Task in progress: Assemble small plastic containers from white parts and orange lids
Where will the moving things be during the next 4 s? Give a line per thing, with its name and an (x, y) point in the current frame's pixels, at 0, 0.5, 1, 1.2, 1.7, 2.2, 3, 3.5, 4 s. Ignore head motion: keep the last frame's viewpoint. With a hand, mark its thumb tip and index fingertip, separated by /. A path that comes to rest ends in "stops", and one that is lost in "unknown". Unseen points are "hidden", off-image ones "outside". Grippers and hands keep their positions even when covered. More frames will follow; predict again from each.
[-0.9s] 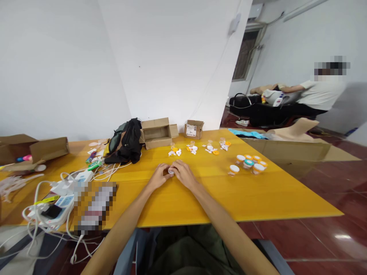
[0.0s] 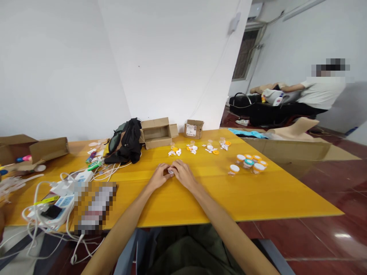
small plastic container with white and orange lid: (171, 172) (170, 171) (168, 164) stops
left hand: (173, 174)/(173, 172) (173, 174)/(172, 172) (171, 167)/(169, 163) stops
right hand: (169, 168)/(169, 172) (170, 167)/(169, 169) (170, 163)/(169, 166) (171, 164)/(171, 165) (170, 161)/(170, 167) (169, 164)/(168, 167) (169, 163)/(168, 167) stops

